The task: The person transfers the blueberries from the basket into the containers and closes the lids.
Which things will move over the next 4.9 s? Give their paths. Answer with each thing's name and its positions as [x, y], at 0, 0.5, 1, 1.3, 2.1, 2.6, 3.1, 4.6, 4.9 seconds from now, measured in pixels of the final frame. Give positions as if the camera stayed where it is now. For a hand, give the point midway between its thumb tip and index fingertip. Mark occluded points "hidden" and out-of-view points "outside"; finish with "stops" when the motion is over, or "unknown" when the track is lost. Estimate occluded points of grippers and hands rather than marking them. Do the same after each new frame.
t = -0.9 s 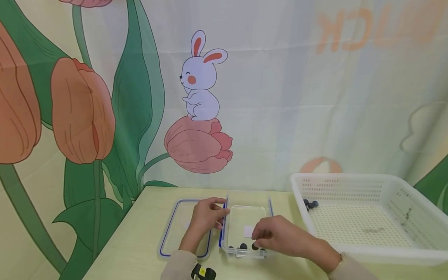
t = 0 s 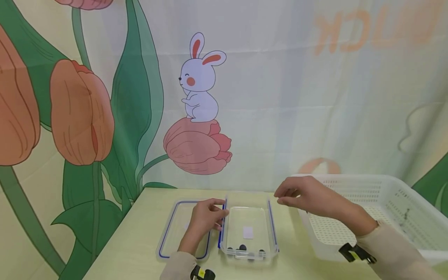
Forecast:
dark blueberry: [314, 204] [314, 204] [314, 204] [314, 204] [314, 204] [314, 201] [313, 199] [270, 201] [260, 218]
right hand: [273, 196] [287, 180] [297, 180] [302, 184] [307, 198] [308, 200] [305, 194] [267, 197] [256, 213]

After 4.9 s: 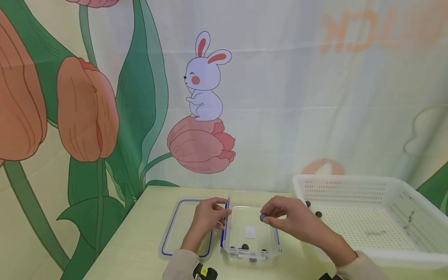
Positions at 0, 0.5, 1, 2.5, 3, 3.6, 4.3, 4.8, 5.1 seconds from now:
dark blueberry: [263, 218] [258, 235] hidden [267, 245] stops
dark blueberry: [318, 214] [318, 214] [318, 214] [318, 214] [318, 214] [318, 213] [316, 204] [310, 183] [308, 177]
right hand: [260, 212] [254, 229] [254, 237] [301, 186] [307, 198] [310, 206] [308, 200] [304, 180] [301, 175]

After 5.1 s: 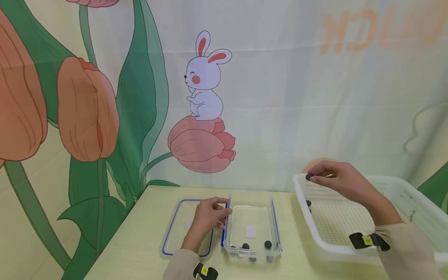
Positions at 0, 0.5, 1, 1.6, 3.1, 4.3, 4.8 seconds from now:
dark blueberry: [309, 177] [300, 187] [282, 203] [270, 224] [261, 250] stops
right hand: [302, 174] [295, 184] [279, 199] [266, 218] [262, 223] [302, 178] [304, 193]

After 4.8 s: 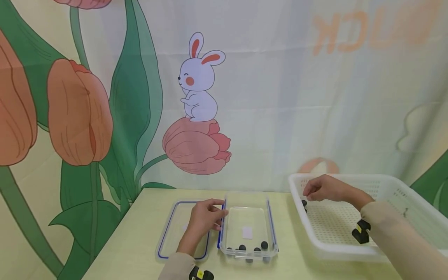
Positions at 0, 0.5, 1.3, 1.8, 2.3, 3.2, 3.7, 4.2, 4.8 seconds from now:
dark blueberry: hidden hidden [305, 201] [303, 183] [292, 186] [268, 218] [260, 233] [257, 248] [257, 248]
right hand: [299, 193] [299, 204] [300, 195] [297, 180] [288, 184] [265, 212] [256, 226] [256, 234] [270, 205]

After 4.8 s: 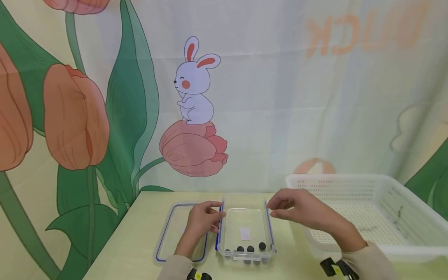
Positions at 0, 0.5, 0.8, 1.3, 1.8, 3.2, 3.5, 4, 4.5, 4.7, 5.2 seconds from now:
dark blueberry: [301, 203] [301, 203] [301, 203] [301, 203] [301, 202] [298, 177] [293, 175] [281, 187] [271, 202] [267, 205] [256, 222]
right hand: [267, 207] [288, 178] [292, 180] [295, 190] [296, 198] [291, 176] [287, 173] [277, 184] [267, 198] [263, 201] [253, 217]

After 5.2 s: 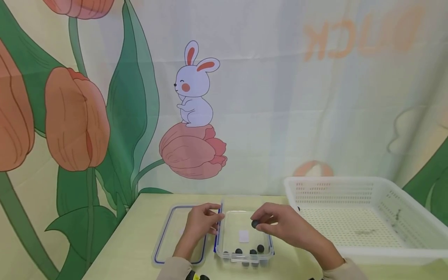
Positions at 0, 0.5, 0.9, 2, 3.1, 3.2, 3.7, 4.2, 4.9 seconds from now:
dark blueberry: [255, 224] [246, 242] [243, 246] [239, 251] stops
dark blueberry: [299, 208] [299, 208] [299, 208] [299, 208] [299, 208] [299, 208] [299, 208] [302, 211] [298, 184]
right hand: [252, 219] [242, 235] [239, 239] [259, 202] [291, 189] [292, 192] [293, 202] [295, 205] [291, 181]

